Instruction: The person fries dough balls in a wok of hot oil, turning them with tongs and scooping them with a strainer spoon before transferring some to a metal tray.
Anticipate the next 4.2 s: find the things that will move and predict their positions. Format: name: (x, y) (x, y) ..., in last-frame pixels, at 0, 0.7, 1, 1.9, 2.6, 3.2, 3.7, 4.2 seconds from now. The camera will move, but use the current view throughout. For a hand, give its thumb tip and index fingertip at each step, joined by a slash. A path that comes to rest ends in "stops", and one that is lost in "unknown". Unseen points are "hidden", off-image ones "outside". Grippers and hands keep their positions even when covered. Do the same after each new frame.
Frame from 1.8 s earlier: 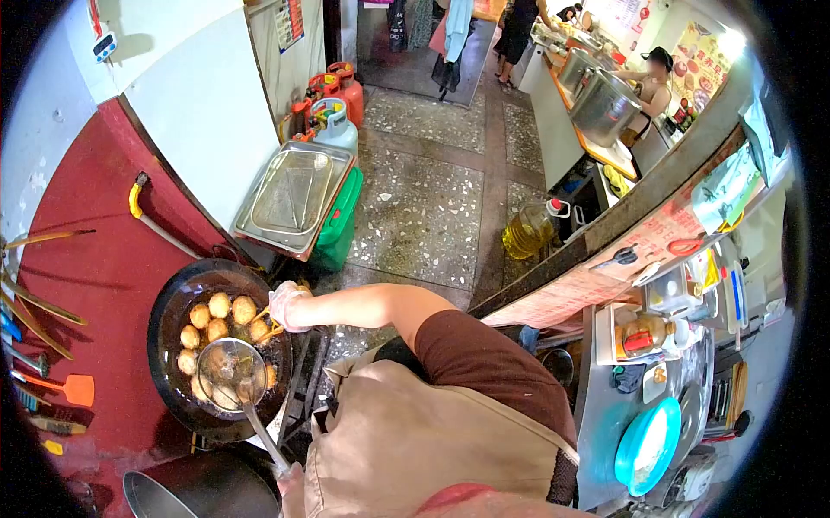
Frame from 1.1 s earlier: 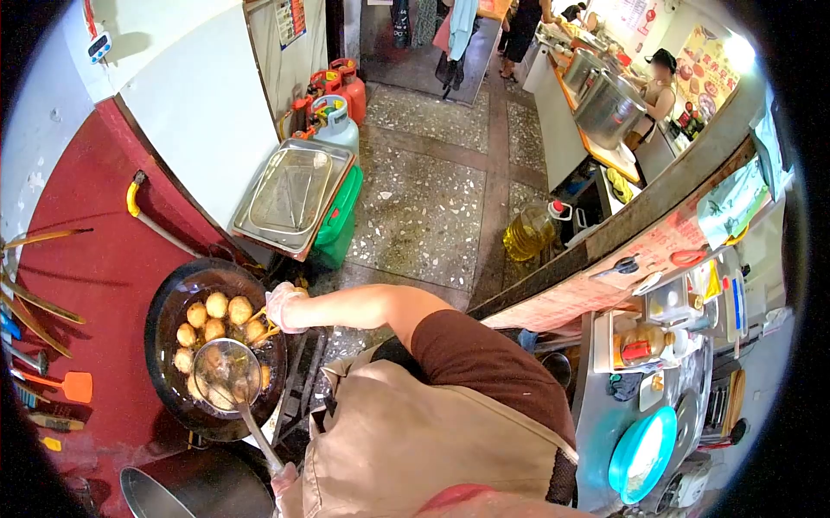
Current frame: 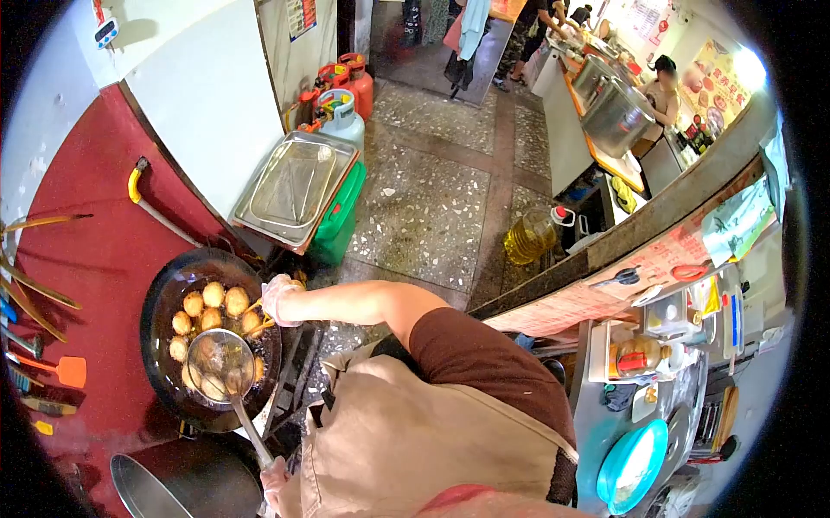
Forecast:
wire mesh strainer spoon: (224, 377) (224, 375) (224, 371) (219, 383) (220, 384) (219, 384) (194, 397) (196, 396)
golden fried dough ball: (252, 322) (252, 322) (252, 322) (252, 322) (252, 322) (247, 325) (239, 338) (241, 355)
right hand: (288, 317)/(280, 306) (285, 309)/(278, 303) (276, 303)/(276, 298) (281, 305)/(260, 281) (278, 301)/(259, 281) (278, 296)/(262, 279) (277, 315)/(283, 299) (286, 310)/(291, 293)

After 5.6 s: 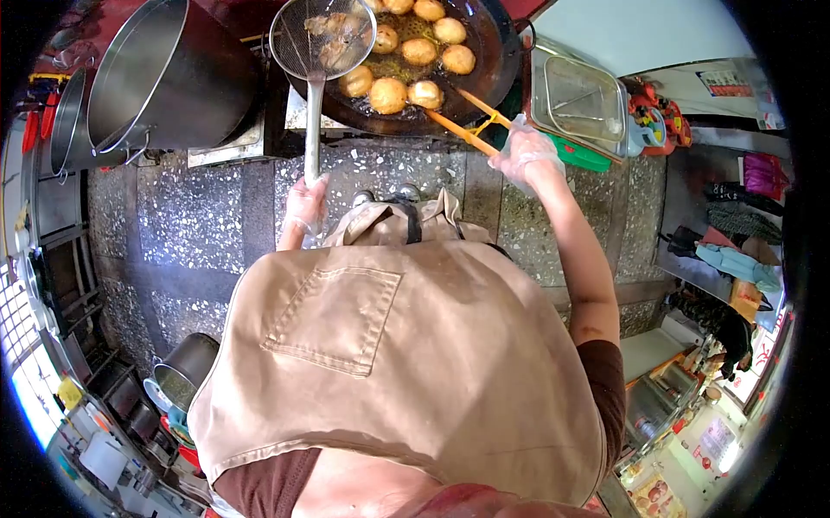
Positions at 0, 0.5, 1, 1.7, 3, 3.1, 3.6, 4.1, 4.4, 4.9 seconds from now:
wire mesh strainer spoon: (322, 49) (321, 44) (321, 46) (321, 45) (346, 54) (354, 58) (343, 48) (321, 32) stops
orange bamboo tongs: (477, 128) (477, 128) (478, 126) (471, 119) (443, 100) (426, 92) (473, 102) (512, 100) (492, 90) (463, 108)
golden fried dough ball: (425, 95) (425, 95) (425, 95) (424, 80) (389, 50) (374, 40) (358, 45) (337, 25) (333, 23) (328, 21)
left hand: (327, 176)/(323, 185) (331, 170)/(325, 180) (332, 170)/(324, 180) (331, 171)/(324, 181) (334, 186)/(325, 191) (335, 191)/(326, 195) (339, 182)/(333, 188) (341, 156)/(335, 165) (344, 151)/(337, 160) (348, 147)/(339, 158)
right hand: (496, 160)/(527, 121) (494, 156)/(517, 136) (493, 155)/(514, 143) (484, 148)/(500, 141) (471, 118)/(457, 125) (456, 103)/(430, 121) (512, 127)/(465, 130) (514, 127)/(497, 116) (487, 119)/(482, 117) (475, 154)/(502, 115)

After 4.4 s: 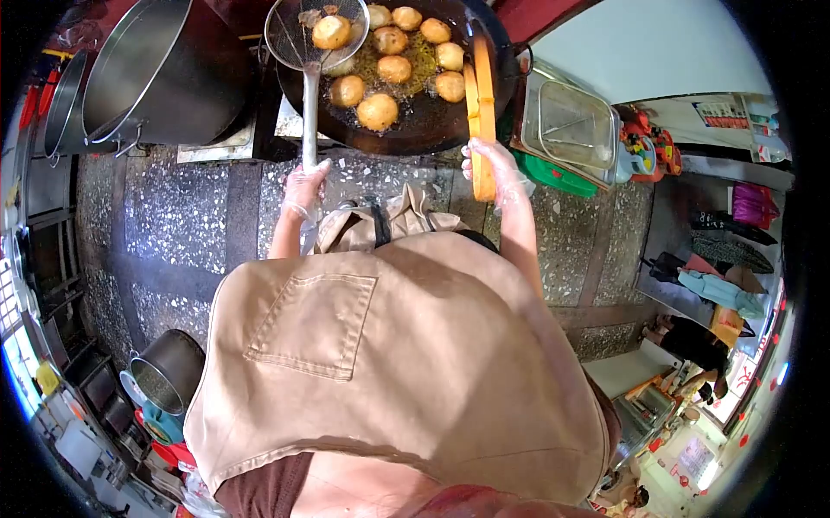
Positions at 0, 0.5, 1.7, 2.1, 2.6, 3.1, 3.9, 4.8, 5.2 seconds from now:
wire mesh strainer spoon: (315, 41) (311, 40) (312, 44) (312, 43) (312, 43) (313, 41) (314, 43) (327, 53) (339, 57)
orange bamboo tongs: (481, 114) (451, 130) (457, 130) (465, 130) (446, 115) (419, 97) (412, 106) (422, 98) (353, 93)
golden fried dough ball: (331, 32) (325, 31) (327, 33) (327, 33) (327, 34) (329, 34) (330, 35) (343, 47) (356, 54)
golden fried dough ball with pale split: (377, 111) (377, 111) (411, 93) (419, 83) (399, 67) (399, 67) (389, 71) (383, 45) (313, 40)
left hand: (329, 164)/(322, 172) (333, 160)/(324, 171) (332, 162)/(325, 174) (332, 163)/(324, 173) (333, 163)/(323, 173) (332, 163)/(322, 172) (332, 165)/(322, 175) (333, 171)/(323, 182) (344, 186)/(335, 197)
right hand: (474, 143)/(469, 139) (459, 177)/(490, 139) (475, 170)/(491, 158) (467, 153)/(473, 159) (438, 115)/(440, 118) (404, 103)/(410, 108) (395, 121)/(402, 123) (422, 127)/(420, 132) (379, 99)/(344, 117)

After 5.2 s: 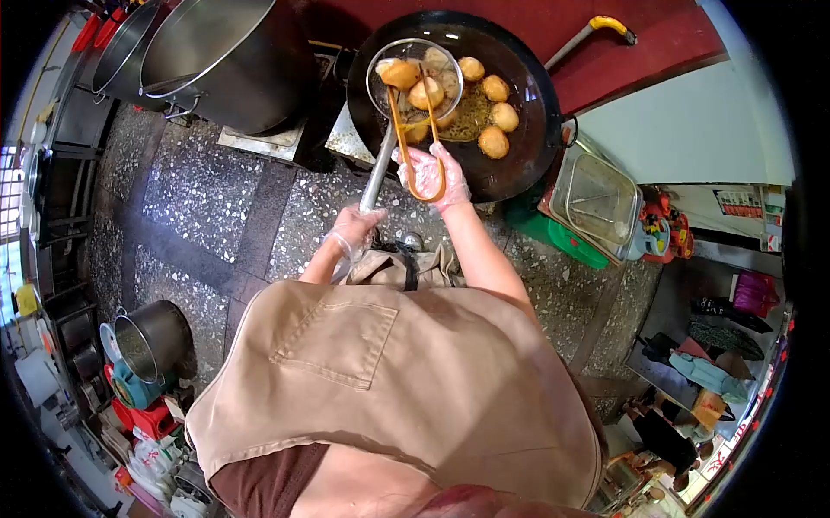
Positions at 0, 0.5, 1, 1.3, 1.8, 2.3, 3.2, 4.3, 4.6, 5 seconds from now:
wire mesh strainer spoon: (410, 92) (396, 82) (389, 80) (386, 80) (386, 84) (390, 86) (389, 88) stops
orange bamboo tongs: (416, 131) (432, 129) (409, 138) (390, 154) (404, 150) (407, 147) (404, 128) (414, 164) (416, 167) (429, 176)
golden fried dough ball: (425, 93) (405, 84) (409, 72) (402, 77) (403, 80) (408, 84) (404, 82) (397, 82) (400, 87) (402, 90)
golden fried dough ball with pale split: (398, 73) (385, 60) (381, 61) (364, 78) (359, 87) (370, 89) (370, 81) (374, 101) (377, 104) (382, 107)
right hand: (439, 143)/(402, 150) (422, 168)/(435, 155) (406, 163)/(403, 170) (402, 178)/(388, 185) (403, 204)/(419, 189) (398, 185)/(408, 185) (396, 172)/(422, 158) (429, 185)/(413, 198) (430, 186)/(412, 198) (443, 208)/(428, 215)

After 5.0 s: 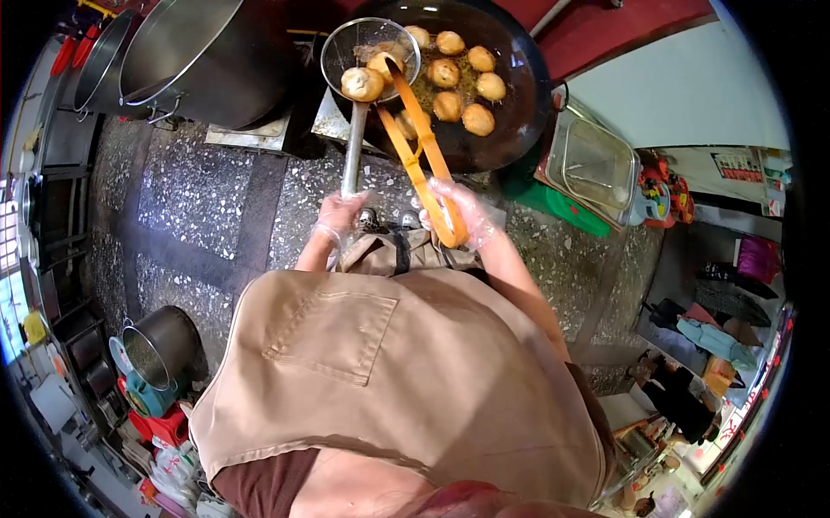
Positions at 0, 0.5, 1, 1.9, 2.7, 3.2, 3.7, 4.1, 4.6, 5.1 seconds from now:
wire mesh strainer spoon: (368, 73) (370, 68) (378, 68) (373, 63) (379, 67) (390, 69) (565, 96) (615, 151) (611, 147) (603, 137)
orange bamboo tongs: (418, 150) (518, 168) (523, 143) (519, 123) (519, 128) (473, 135) (597, 201) (627, 222) (623, 204) (632, 189)
golden fried dough ball: (383, 66) (390, 63) (397, 62) (393, 59) (399, 63) (411, 67) (583, 109) (623, 165) (620, 158) (632, 149)
golden fried dough ball with pale split: (362, 84) (361, 81) (369, 80) (364, 79) (370, 80) (379, 83) (550, 101) (604, 152) (603, 151) (600, 146)
left hand: (368, 195)/(361, 201) (356, 195)/(347, 202) (356, 188)/(350, 201) (358, 187)/(351, 200) (357, 194)/(347, 203) (352, 195)/(344, 200) (465, 189)/(452, 184) (538, 194)/(524, 187) (550, 187)/(535, 181) (543, 176)/(529, 172)
right hand: (434, 181)/(420, 190) (506, 196)/(503, 195) (510, 169)/(538, 164) (522, 151)/(530, 143) (507, 164)/(555, 146) (465, 187)/(514, 153) (573, 242)/(623, 235) (625, 262)/(652, 239) (622, 235)/(645, 213) (637, 220)/(652, 199)

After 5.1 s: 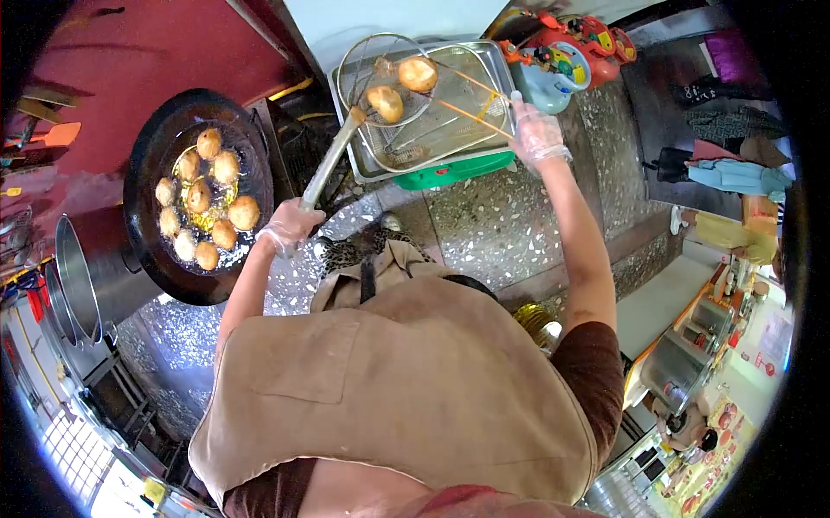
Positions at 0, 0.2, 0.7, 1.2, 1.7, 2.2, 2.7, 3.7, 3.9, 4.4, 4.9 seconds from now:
wire mesh strainer spoon: (379, 91) (374, 98) (345, 101) (352, 102) (342, 99) (362, 90) (388, 92) (325, 74) (318, 81) (309, 86) (301, 94)
orange bamboo tongs: (480, 106) (481, 97) (465, 128) (462, 136) (469, 142) (419, 163) (420, 154) (445, 133) (445, 135) (444, 142) (445, 145)
golden fried dough ball: (416, 74) (425, 64) (429, 84) (425, 104) stops
golden fried dough ball with pale split: (384, 104) (380, 109) (353, 117) (360, 114) (351, 111) (372, 103) (387, 101) (394, 119) stops
left hand: (323, 214)/(310, 220) (328, 214)/(314, 221) (318, 236)/(307, 245) (330, 237)/(317, 242) (330, 236)/(317, 242) (350, 221)/(337, 228) (327, 220)/(311, 220) (319, 240)/(307, 246) (322, 245)/(310, 251) (321, 247)/(310, 252) (320, 251)/(308, 253)
right hand: (515, 139)/(519, 98) (515, 130)/(522, 88) (477, 166)/(500, 140) (468, 161)/(498, 130) (485, 146)/(462, 166) (436, 213)/(469, 169) (431, 203)/(435, 178) (481, 154)/(475, 110) (478, 157)/(473, 116) (477, 169)/(478, 124) (477, 168)/(476, 120)

